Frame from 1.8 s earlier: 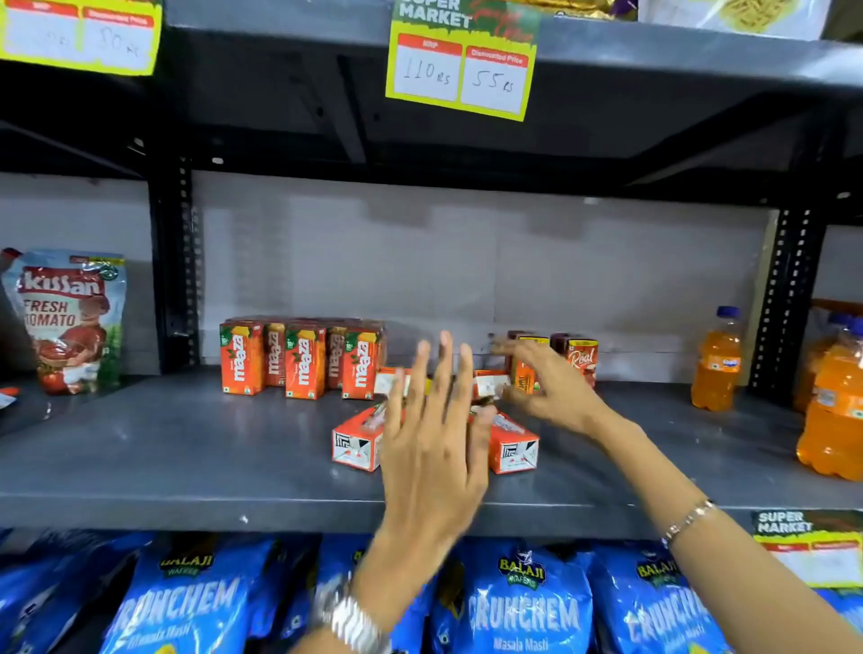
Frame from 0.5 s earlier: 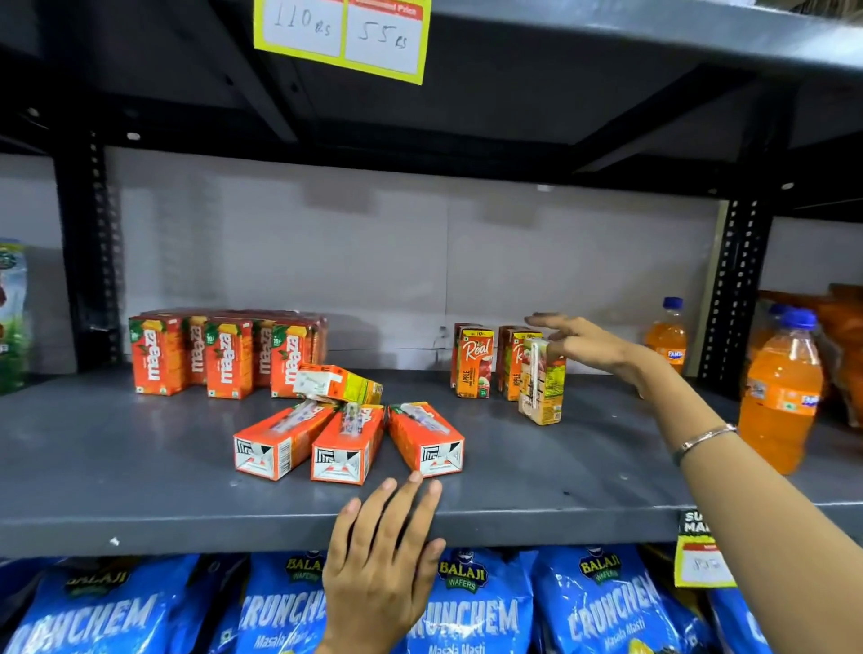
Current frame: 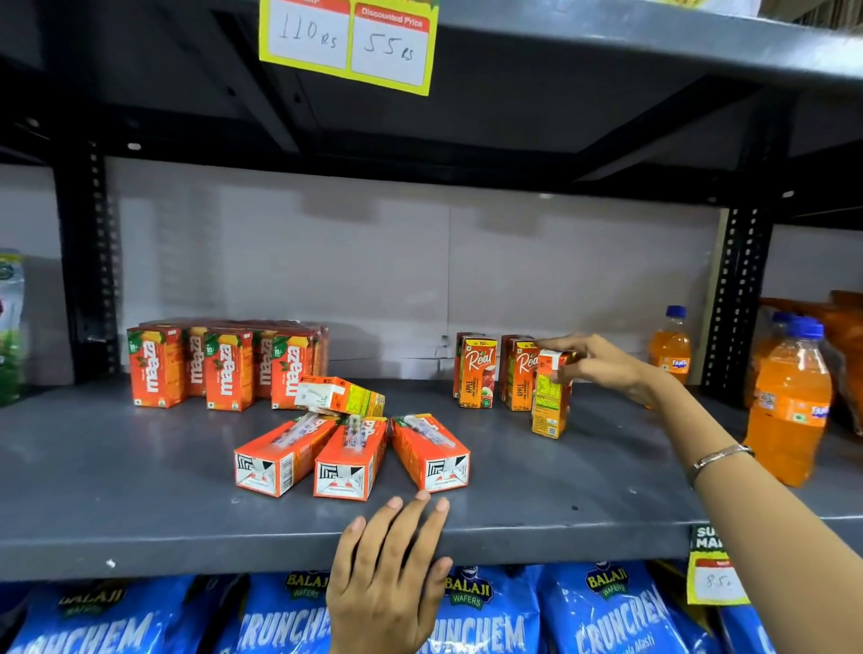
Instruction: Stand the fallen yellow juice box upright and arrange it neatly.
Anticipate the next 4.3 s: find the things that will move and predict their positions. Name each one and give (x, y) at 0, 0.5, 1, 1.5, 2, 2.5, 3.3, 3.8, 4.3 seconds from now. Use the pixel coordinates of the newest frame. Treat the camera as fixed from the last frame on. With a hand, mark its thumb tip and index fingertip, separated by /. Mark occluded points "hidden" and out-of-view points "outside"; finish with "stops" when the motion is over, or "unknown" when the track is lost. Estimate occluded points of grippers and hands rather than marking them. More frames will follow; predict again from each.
yellow Real juice box: (340, 396) (340, 396) (327, 395) (475, 378) (489, 389) stops
left hand: (440, 540)/(431, 488) (442, 538)/(433, 486) (441, 544)/(438, 494) (443, 542)/(441, 492) (440, 540)/(437, 486) (442, 540)/(436, 485) (440, 543)/(434, 491) (440, 543)/(436, 488) (349, 553)/(342, 486)
right hand: (547, 376)/(534, 344) (537, 381)/(545, 341) (299, 412)/(296, 362) (461, 349)/(445, 337) (491, 357)/(471, 347) (490, 364)/(483, 342) (487, 367)/(484, 342) (484, 367)/(480, 330) (299, 410)/(311, 406)

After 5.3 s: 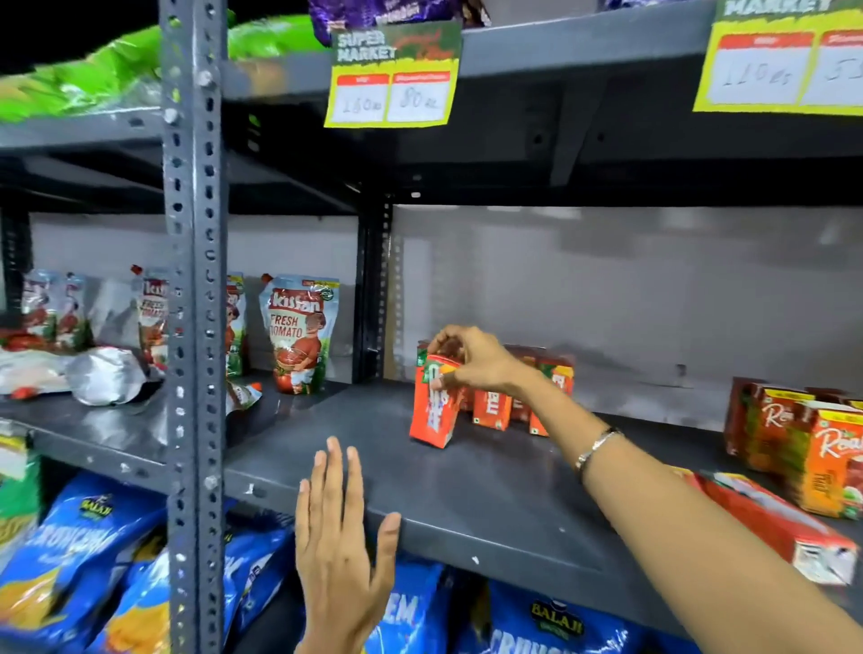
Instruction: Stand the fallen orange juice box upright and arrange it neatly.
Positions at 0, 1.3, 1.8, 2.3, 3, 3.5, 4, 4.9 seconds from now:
orange Maaza juice box: (436, 401) (418, 403) stops
orange Maaza juice box: (684, 479) (684, 479) (684, 479) (684, 479) (667, 510) (575, 437) (490, 417) (492, 418)
right hand: (432, 389)/(430, 357) (416, 382)/(404, 362) (415, 381)/(413, 360) (463, 390)/(459, 353) (649, 476)/(655, 475) (573, 417)/(581, 385) (486, 405)/(496, 372) (488, 390)/(486, 368)

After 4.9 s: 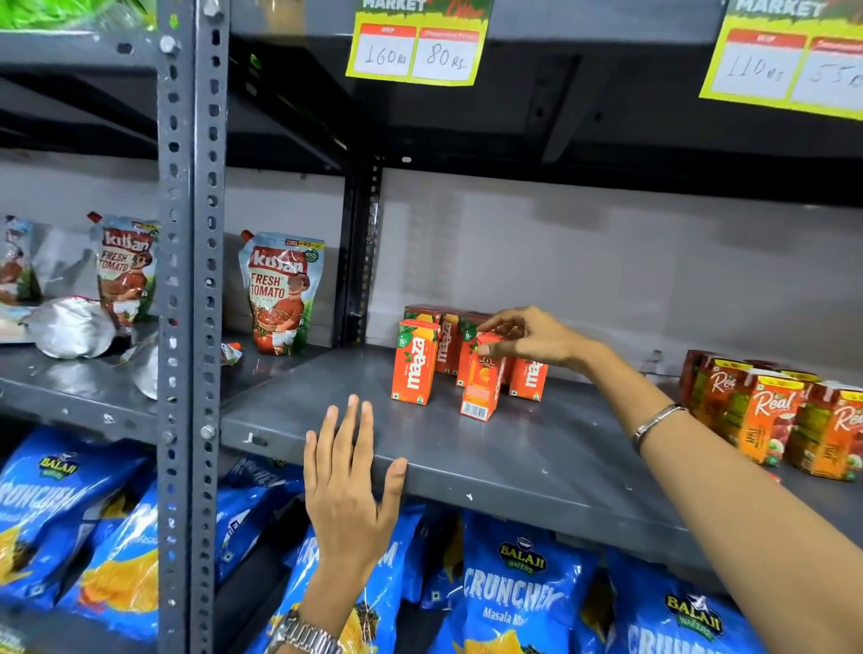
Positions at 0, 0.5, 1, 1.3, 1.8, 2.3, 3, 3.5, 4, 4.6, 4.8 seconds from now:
orange Maaza juice box: (769, 477) (769, 477) (769, 477) (769, 477) (759, 481) (604, 399) (554, 390) (560, 392) (567, 390) stops
left hand: (396, 445)/(364, 401) (397, 443)/(365, 402) (398, 448)/(363, 400) (401, 444)/(363, 397) (443, 452)/(412, 401) (446, 452)/(420, 405) (446, 452)/(424, 408) (446, 454)/(423, 408) (444, 453)/(422, 409) (448, 456)/(424, 410) (427, 417)/(391, 364)
right hand: (480, 351)/(477, 332) (473, 358)/(476, 336) (469, 355)/(480, 336) (553, 372)/(558, 335) (657, 433)/(671, 440) (571, 349)/(576, 344) (550, 357)/(540, 344) (552, 366)/(542, 341) (553, 372)/(550, 344) (552, 385)/(571, 349) (558, 407)/(571, 365)

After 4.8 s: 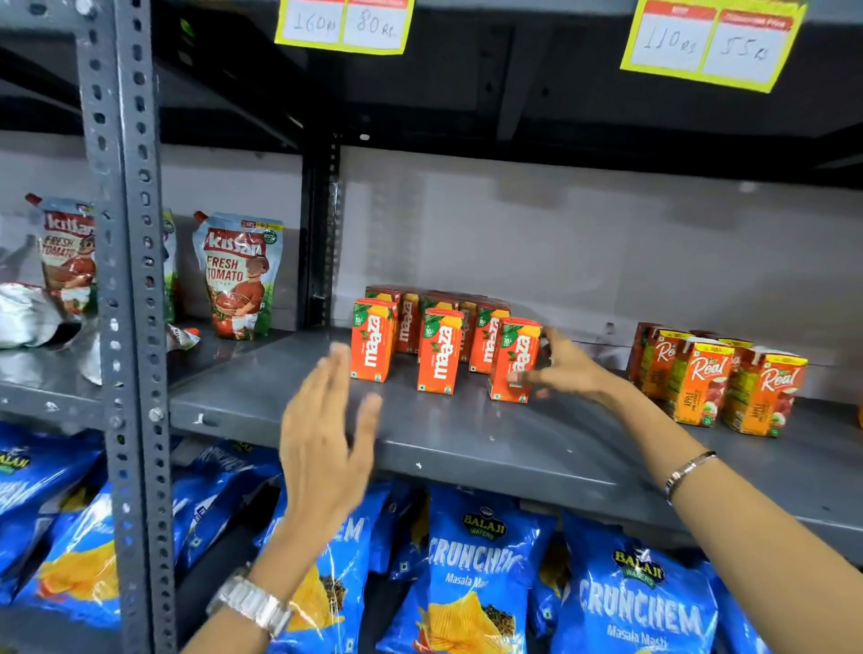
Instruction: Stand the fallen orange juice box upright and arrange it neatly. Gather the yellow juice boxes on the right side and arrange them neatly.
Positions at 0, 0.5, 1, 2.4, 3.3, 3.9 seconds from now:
yellow Real juice box: (765, 392) (765, 392) (765, 392) (765, 392) (754, 392) (808, 420)
yellow Real juice box: (700, 382) (700, 382) (700, 382) (700, 382) (703, 384) (745, 408)
orange Maaza juice box: (372, 340) (373, 340) (400, 346) (395, 369) stops
orange Maaza juice box: (440, 351) (440, 351) (437, 352) (442, 373) stops
orange Maaza juice box: (514, 360) (500, 356) (476, 355) (490, 378) stops
left hand: (373, 390)/(339, 340) (375, 364)/(374, 316) (403, 364)/(401, 324) (476, 317)/(426, 227) (702, 401)/(683, 359) (737, 429)/(714, 364)
right hand: (510, 379)/(524, 339) (500, 377)/(513, 346) (475, 372)/(490, 340) (548, 388)/(566, 359) (748, 413)/(749, 389) (812, 443)/(803, 411)

